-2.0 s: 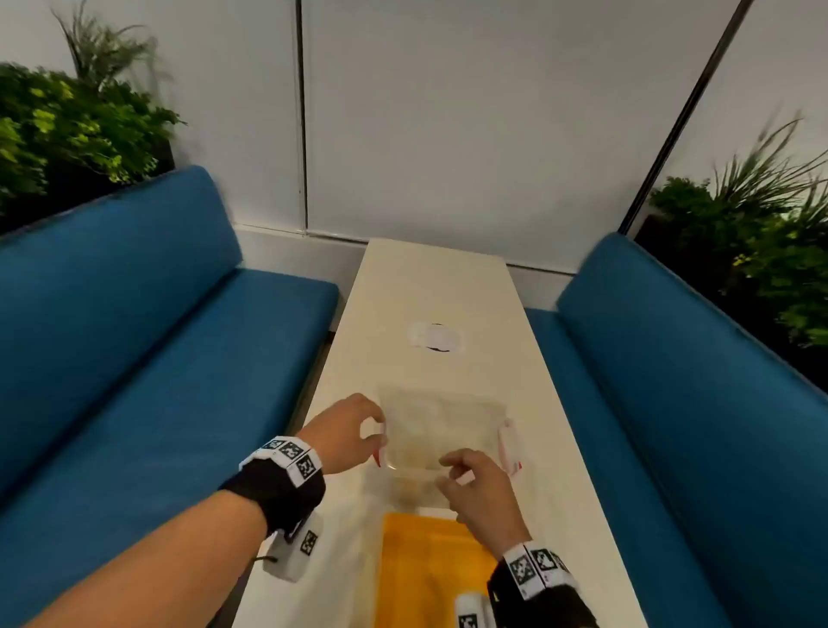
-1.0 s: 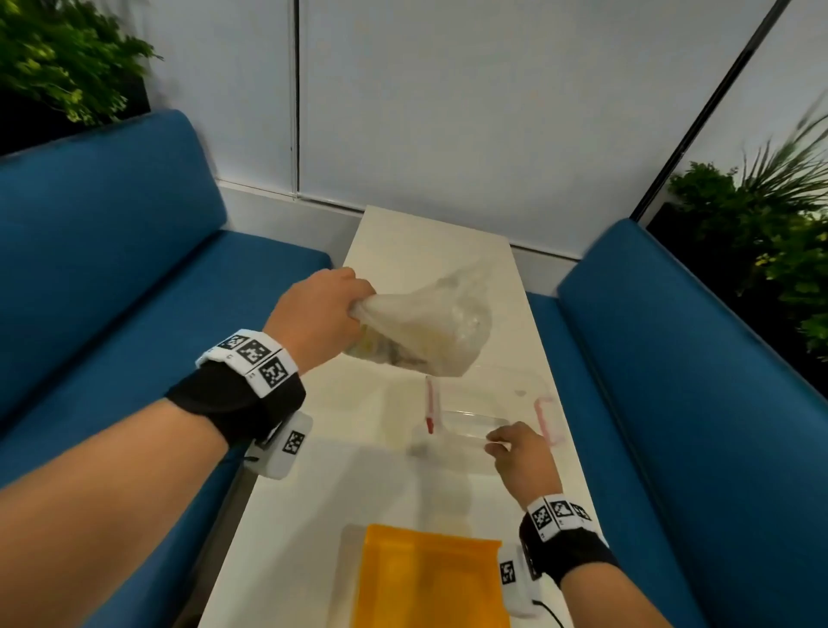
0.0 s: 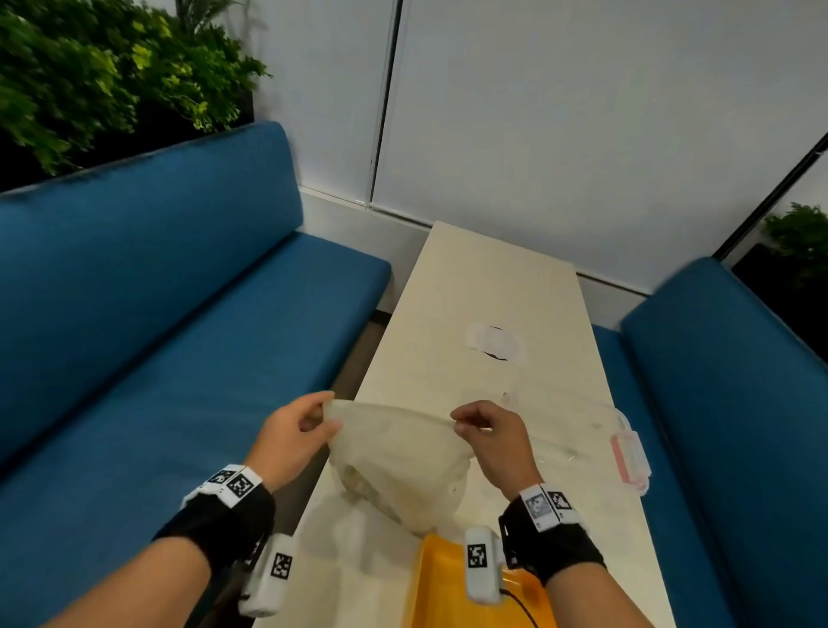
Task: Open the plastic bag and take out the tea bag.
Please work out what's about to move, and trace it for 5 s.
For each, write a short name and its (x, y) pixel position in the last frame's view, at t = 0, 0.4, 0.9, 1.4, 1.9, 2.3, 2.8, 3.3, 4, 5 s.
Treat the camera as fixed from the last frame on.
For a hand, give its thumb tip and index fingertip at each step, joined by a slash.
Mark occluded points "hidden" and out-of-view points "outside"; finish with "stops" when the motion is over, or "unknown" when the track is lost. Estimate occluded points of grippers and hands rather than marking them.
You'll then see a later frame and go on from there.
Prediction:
translucent plastic bag: (399, 464) (403, 447) (400, 452) (410, 454) (396, 463) (402, 447) (396, 442) (397, 481) (378, 474) (377, 460)
left hand: (336, 423)/(336, 399) (331, 388)/(339, 387) (396, 381)/(400, 369) (408, 374)/(411, 385) (353, 395)/(343, 394) (351, 363)/(351, 373) (336, 419)/(341, 430) (360, 473)/(382, 478) (366, 447)/(344, 434) (369, 471)/(386, 442)
right hand: (460, 428)/(454, 419) (478, 409)/(474, 401) (485, 414)/(479, 410) (497, 415)/(492, 414) (454, 405)/(465, 415) (440, 393)/(459, 412) (469, 458)/(460, 456) (471, 478)/(467, 469) (415, 470)/(420, 479) (396, 464)/(414, 456)

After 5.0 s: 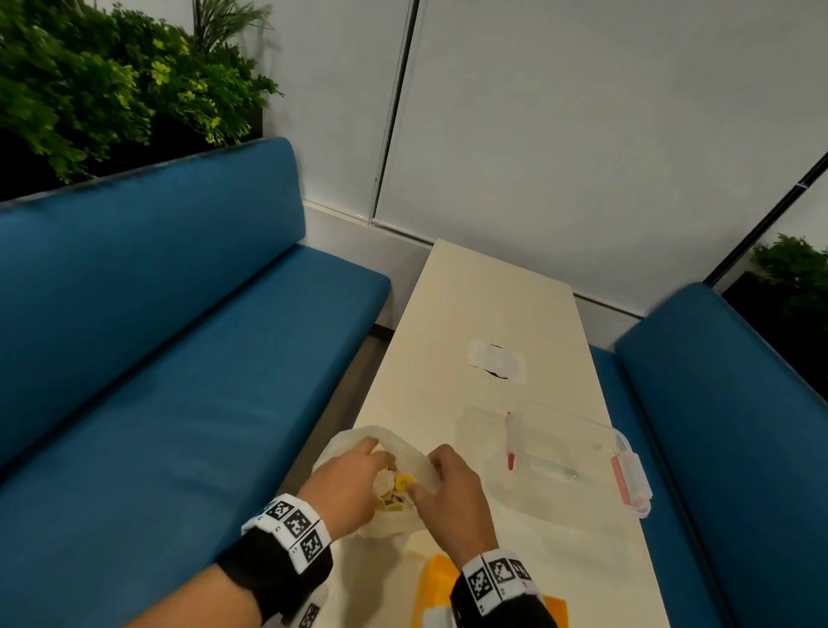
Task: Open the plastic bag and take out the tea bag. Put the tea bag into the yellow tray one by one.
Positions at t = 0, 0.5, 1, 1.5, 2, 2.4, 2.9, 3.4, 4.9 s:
translucent plastic bag: (386, 477) (374, 468) (390, 474) (384, 475) (398, 481) (421, 474) (416, 488) (411, 483) (411, 483)
bunch of tea bags: hidden hidden hidden hidden hidden (442, 473) (374, 488) (354, 555) outside
left hand: (378, 487)/(394, 458) (397, 501)/(414, 480) (419, 506)/(418, 495) (400, 518)/(421, 486) (426, 494)/(426, 486) (432, 473)/(462, 463) (383, 464)/(388, 443) (366, 521)/(375, 503) outside
right hand: (406, 481)/(424, 473) (440, 465)/(433, 473) (456, 477)/(443, 477) (448, 473)/(440, 475) (472, 475)/(459, 474) (485, 460)/(475, 464) (464, 477)/(467, 483) (353, 567)/(368, 552) (439, 587)/(434, 590)

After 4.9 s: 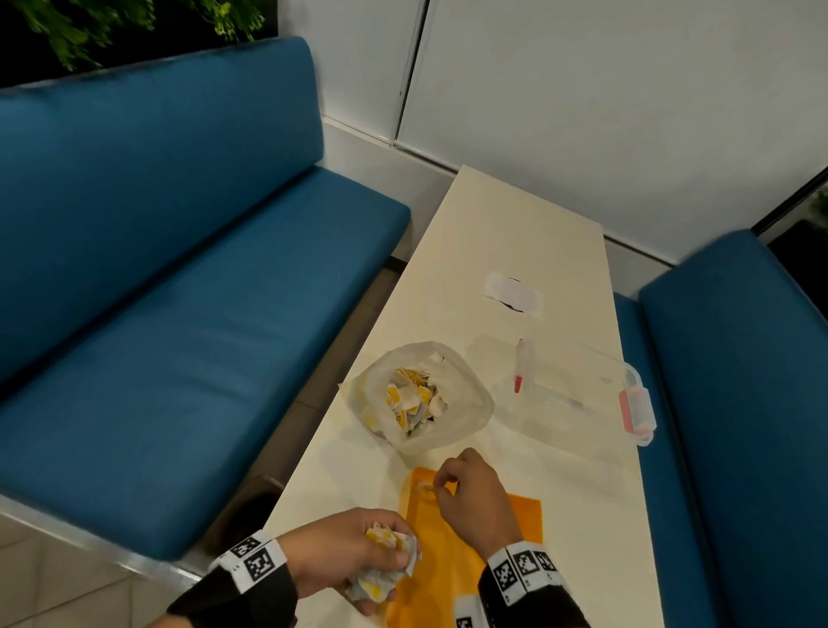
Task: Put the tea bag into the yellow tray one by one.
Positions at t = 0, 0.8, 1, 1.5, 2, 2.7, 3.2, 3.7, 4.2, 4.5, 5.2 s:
bunch of tea bags: (384, 561) (346, 569) (344, 568) (343, 533) (349, 518) (348, 514) (351, 508) (352, 504) (343, 487) (340, 496) (338, 499)
tea bag with yellow tag: (436, 488) (391, 484) (390, 482) stops
left hand: (415, 552)/(420, 547) (375, 550)/(385, 549) (374, 547)/(385, 546) (363, 501)/(381, 508) (337, 439)/(385, 483) (342, 446)/(386, 490) (337, 444)/(380, 483) (334, 443)/(382, 481) (318, 441)/(367, 465) (327, 441)/(365, 472) (318, 450)/(361, 477)
right hand: (438, 485)/(433, 487) (396, 463)/(400, 468) (392, 462)/(398, 466) (397, 471)/(400, 471) (336, 499)/(342, 476) (358, 472)/(351, 468) (384, 442)/(377, 431) (386, 433)/(374, 425) (358, 518)/(338, 522) (344, 494)/(323, 468) (426, 502)/(423, 498)

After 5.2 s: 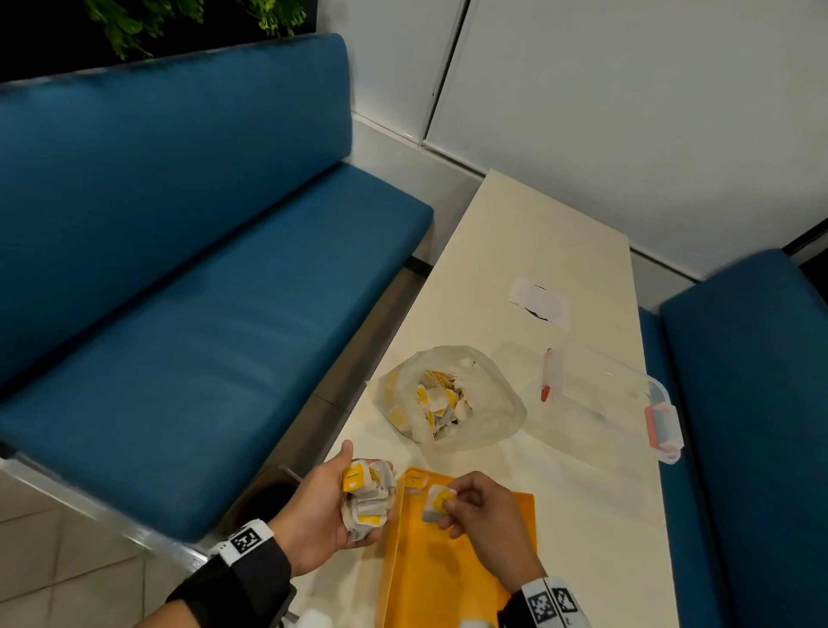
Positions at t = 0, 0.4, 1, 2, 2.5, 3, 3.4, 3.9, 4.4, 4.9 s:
bunch of tea bags: (367, 496) (380, 505) (384, 513) (380, 504) (377, 514) (368, 505) (367, 519) (381, 505) stops
tea bag with yellow tag: (437, 502) (418, 499) (419, 490) stops
tea bag with yellow tag: hidden hidden hidden hidden (374, 486) (429, 464) (441, 513) (418, 519) (419, 506) (417, 505)
left hand: (349, 446)/(390, 476) (364, 455)/(401, 489) (371, 460)/(406, 500) (365, 450)/(402, 487) (372, 445)/(407, 482) (372, 453)/(394, 480) (401, 487)/(396, 490) (404, 547)/(400, 497) (405, 549)/(401, 503) (405, 549)/(400, 506)
right hand: (453, 505)/(450, 500) (427, 509)/(424, 503) (425, 494)/(422, 488) (436, 486)/(434, 484) (381, 483)/(381, 479) (447, 460)/(451, 460) (447, 514)/(452, 509) (421, 521)/(426, 512) (423, 496)/(426, 493) (422, 494)/(424, 498)

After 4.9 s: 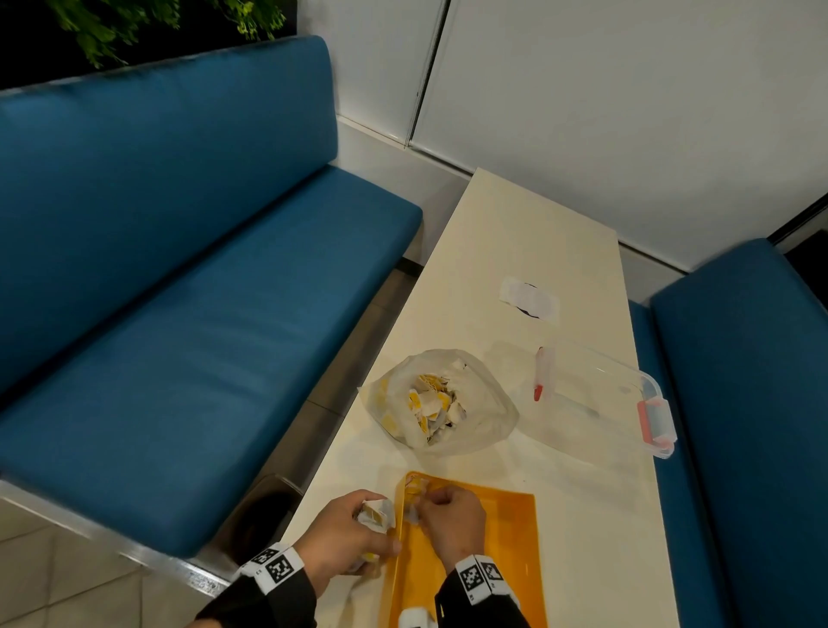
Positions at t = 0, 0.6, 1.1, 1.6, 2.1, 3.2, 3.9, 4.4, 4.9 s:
tea bag with yellow tag: hidden (379, 491) (404, 472) (430, 510) (415, 537) (413, 518) hidden hidden hidden
tea bag with yellow tag: hidden hidden hidden hidden hidden hidden (372, 521) (374, 513) (389, 506)
left hand: (402, 558)/(395, 513) (390, 539)/(401, 493) (386, 530)/(391, 500) (390, 520)/(392, 501) (405, 559)/(400, 515) (390, 545)/(397, 507) (365, 465)/(392, 478) (379, 486)/(395, 485) (381, 479)/(394, 478)
right hand: (418, 500)/(419, 504) (385, 495)/(382, 490) (409, 482)/(412, 482) (442, 500)/(445, 505) (422, 530)/(425, 530) (423, 503)/(429, 497) (379, 541)/(374, 523) (390, 517)/(387, 518) (411, 499)/(403, 491)

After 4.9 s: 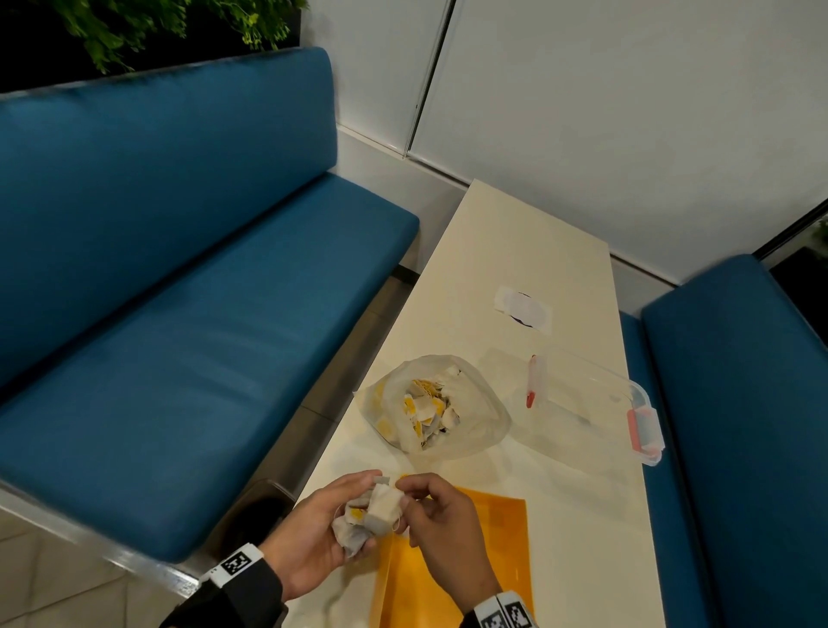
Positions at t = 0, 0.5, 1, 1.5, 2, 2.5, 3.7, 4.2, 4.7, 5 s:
yellow tray: (453, 557) (453, 557) (453, 557) (453, 557) (453, 557) (453, 557) (447, 553) (431, 552) (432, 562) (432, 562)
bunch of tea bags: (358, 521) (366, 515) (358, 509) (364, 505) (353, 506) (351, 505) (375, 509) (356, 498) (367, 495) (356, 495)
tea bag with yellow tag: (383, 508) (384, 508) (402, 498) (390, 496) (411, 490) (422, 518) hidden hidden hidden hidden
tea bag with yellow tag: hidden hidden hidden hidden (380, 513) (378, 512) (404, 518) (387, 506) (399, 504) (404, 500)
left hand: (376, 481)/(389, 481) (388, 518)/(390, 486) (373, 493)/(384, 472) (387, 540)/(387, 482) (375, 538)/(376, 483) (374, 537)/(376, 484) (399, 543)/(398, 489) (383, 525)/(379, 475) (396, 523)/(389, 474) (386, 509)/(376, 475)
right hand: (405, 501)/(397, 493) (398, 501)/(395, 495) (403, 509)/(408, 480) (397, 496)/(402, 489) (419, 487)/(421, 475) (432, 523)/(430, 514) (403, 516)/(403, 513) (408, 500)/(406, 508) (408, 503)/(414, 502) (418, 498)/(426, 497)

